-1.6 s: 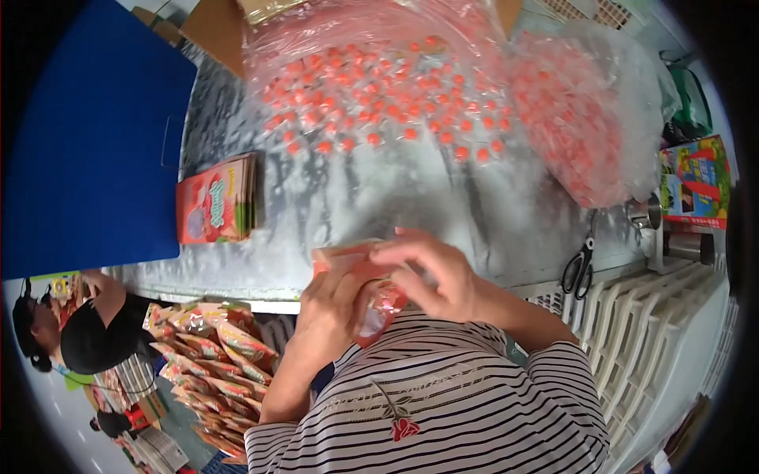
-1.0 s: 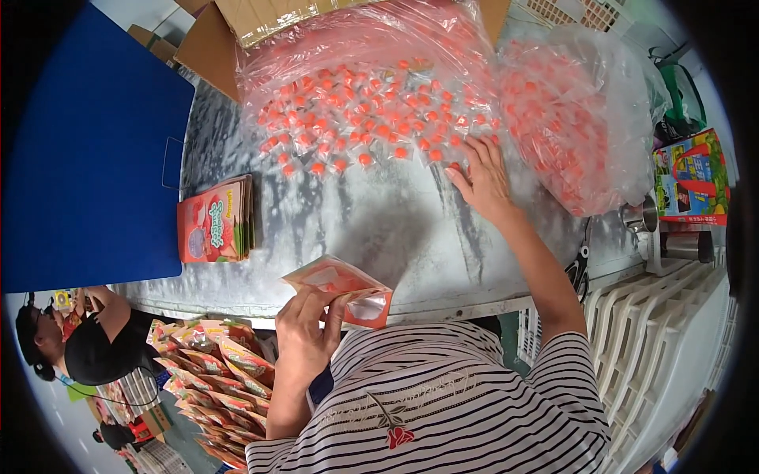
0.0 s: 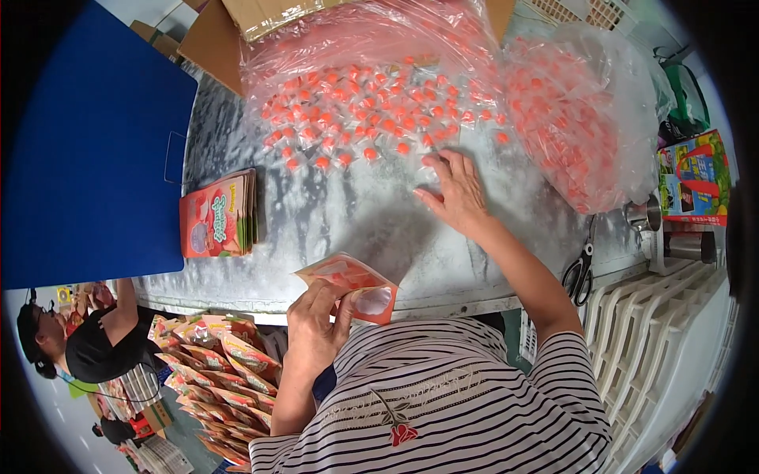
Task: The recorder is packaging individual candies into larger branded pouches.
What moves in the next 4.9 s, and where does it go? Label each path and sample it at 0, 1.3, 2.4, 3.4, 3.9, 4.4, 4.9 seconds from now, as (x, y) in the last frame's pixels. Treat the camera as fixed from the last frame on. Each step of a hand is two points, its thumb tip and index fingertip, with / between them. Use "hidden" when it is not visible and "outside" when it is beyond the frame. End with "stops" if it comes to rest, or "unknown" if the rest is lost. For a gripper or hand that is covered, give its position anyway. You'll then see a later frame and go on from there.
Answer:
pink Peeled Fudge pouch: (353, 288) (353, 281) (344, 282) (333, 284) (341, 284) stops
handful of wrapped red candies: (448, 166) (443, 220) (353, 264) hidden hidden hidden hidden
handful of wrapped red candies: hidden hidden hidden (428, 131) (434, 133) (437, 193) (424, 209)
left hand: (353, 296)/(346, 292) (355, 288)/(349, 281) (367, 294)/(362, 284) (330, 295)/(324, 293) (335, 296)/(327, 298) (328, 297)/(322, 293) (335, 300)/(328, 301)
right hand: (420, 194)/(427, 161) (427, 218)/(429, 212) (377, 242)/(355, 218) (346, 246)/(344, 239) (420, 150)/(422, 131) (492, 161)/(486, 150) (411, 227)/(409, 204)

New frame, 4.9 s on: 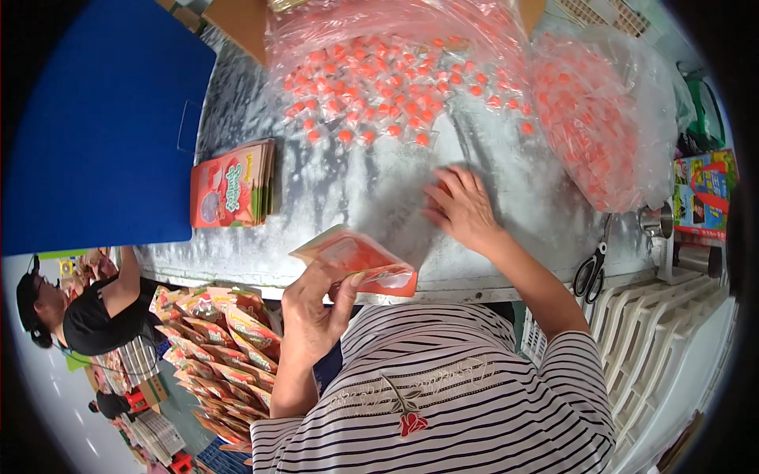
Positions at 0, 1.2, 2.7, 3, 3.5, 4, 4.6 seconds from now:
pink Peeled Fudge pouch: (361, 263) (363, 253) (399, 241) (383, 230) (385, 225) (382, 229) (374, 247)
left hand: (355, 275)/(347, 276) (380, 272)/(371, 267) (380, 220)/(402, 220) (374, 189)/(392, 196) (368, 188)/(391, 200) (365, 193)/(385, 203) (361, 199)/(374, 211)
right hand: (432, 210)/(432, 186) (370, 278)/(376, 254) (405, 262)/(431, 247) (375, 220)/(401, 202) (374, 210)/(403, 208) (379, 215)/(399, 204) (380, 224)/(393, 210)

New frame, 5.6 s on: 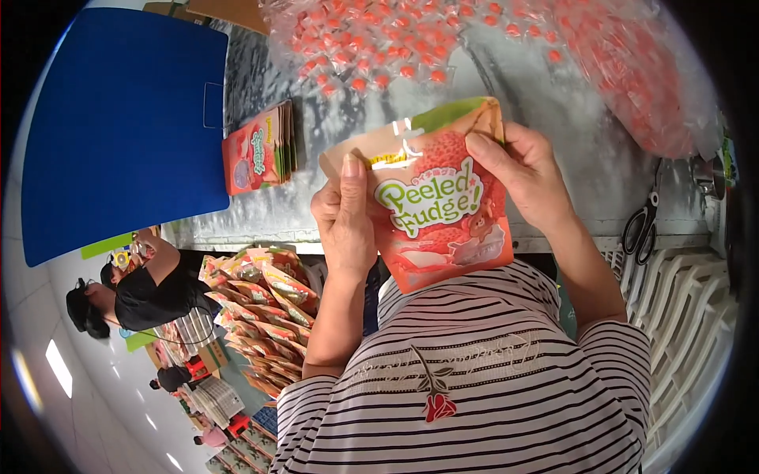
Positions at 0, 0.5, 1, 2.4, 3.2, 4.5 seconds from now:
pink Peeled Fudge pouch: (429, 199) (434, 190) (433, 195) (355, 155) (221, 371) (255, 398)
left hand: (346, 160)/(379, 179) (382, 164)/(399, 166) (402, 170)/(412, 165) (411, 186)/(313, 159) (241, 362)/(216, 380) (264, 397)/(250, 404)
right hand: (472, 143)/(458, 137) (465, 122)/(457, 125) (450, 155)/(438, 138) (381, 177)/(378, 165) (366, 166)/(367, 162) (380, 152)/(381, 148)

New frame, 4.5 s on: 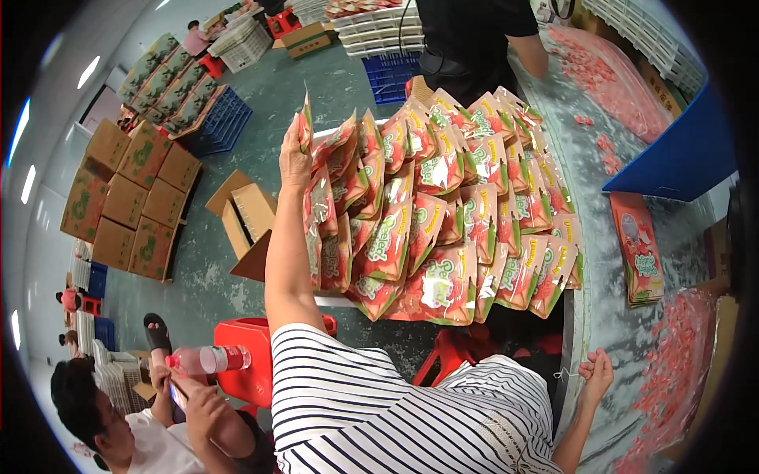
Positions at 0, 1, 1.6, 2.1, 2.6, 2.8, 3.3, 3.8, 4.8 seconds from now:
pink Peeled Fudge pouch: (638, 246) (638, 246) (633, 239) (628, 233) (617, 349) (608, 374) (596, 376) (599, 372) (589, 380)
left hand: (306, 141)/(294, 118) (579, 193)/(590, 170) (626, 278)/(625, 268) (624, 263)/(615, 266) (607, 376)/(605, 376) (595, 401)/(591, 404) (601, 400)/(594, 396) (603, 396)/(594, 397) (573, 407)/(583, 404)
right hand: (600, 354)/(597, 348) (582, 372)/(577, 366) (578, 396)/(575, 388) (576, 398)/(574, 390) (609, 393)/(612, 384) (608, 400)/(598, 399) (592, 402)/(585, 404) (590, 401)/(588, 401) (585, 404)/(586, 405)

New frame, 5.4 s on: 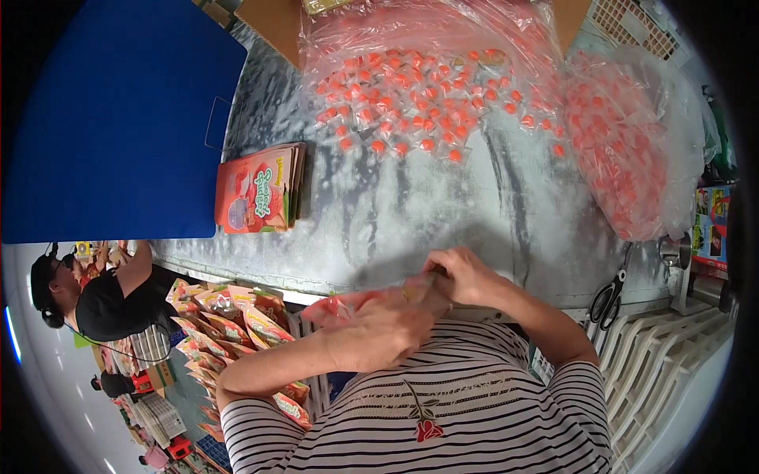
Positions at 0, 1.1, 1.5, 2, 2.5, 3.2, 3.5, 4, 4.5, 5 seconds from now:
pink Peeled Fudge pouch: (379, 306) (377, 292) (377, 299) (378, 297) (378, 297) (374, 299) (373, 296) (391, 278) (389, 277) (384, 272)
handful of wrapped red candies: hidden (456, 211) (456, 211) (456, 211) (456, 211) (441, 204) (446, 211) (481, 224) (440, 234) (440, 246)
single wrapped red candy: hidden (477, 235) (477, 235) (477, 235) (476, 237) (542, 200) stops
left hand: (420, 341)/(425, 327) (413, 310)/(408, 301) (412, 316)/(407, 308) (415, 315)/(409, 304) (416, 315)/(411, 304) (413, 314)/(410, 303) (409, 311)/(410, 298) (422, 289)/(420, 275) (429, 280)/(432, 267) (430, 293)/(436, 284)
right hand: (433, 283)/(426, 273) (493, 180)/(488, 156) (507, 175)/(495, 165) (493, 211)/(493, 187) (483, 249)/(481, 233) (440, 244)/(429, 177) (431, 235)/(421, 197) (479, 233)/(476, 212) (427, 241)/(424, 233) (434, 260)/(441, 243)

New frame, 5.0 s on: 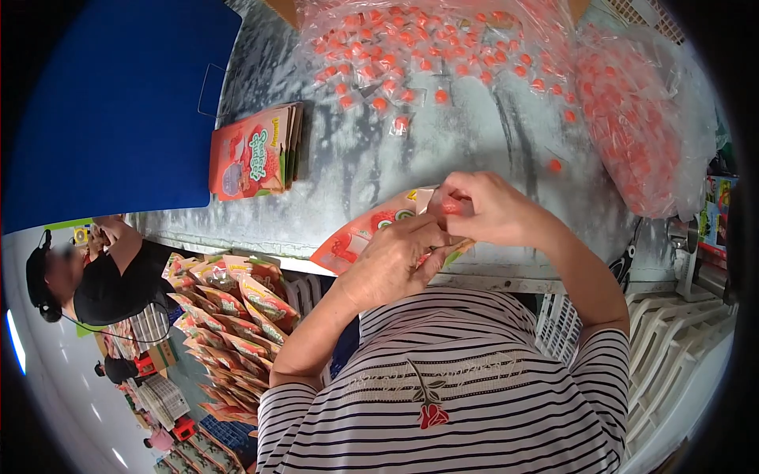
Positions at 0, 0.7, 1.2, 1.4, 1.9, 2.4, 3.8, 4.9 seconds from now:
pink Peeled Fudge pouch: (389, 235) (402, 235) (378, 236) (386, 239) (378, 233) (375, 228) (375, 218) (368, 225)
handful of wrapped red candies: (448, 207) (438, 217) (398, 207) (425, 226) (420, 218) hidden hidden hidden
handful of wrapped red candies: hidden hidden hidden hidden (403, 102) (403, 102) (408, 108) (434, 156)
left hand: (439, 257)/(445, 248) (441, 246)/(439, 238) (391, 234)/(390, 222) (420, 250)/(416, 239) (421, 245)/(413, 239) (431, 248)/(425, 241) (405, 227)/(394, 228) (397, 234)/(388, 236)
right hand: (443, 222)/(449, 205) (444, 163)/(421, 152) (469, 229)/(465, 219) (458, 189)/(454, 184) (437, 220)/(428, 193) (436, 257)/(431, 213) (401, 108)/(403, 86) (427, 188)/(414, 146)

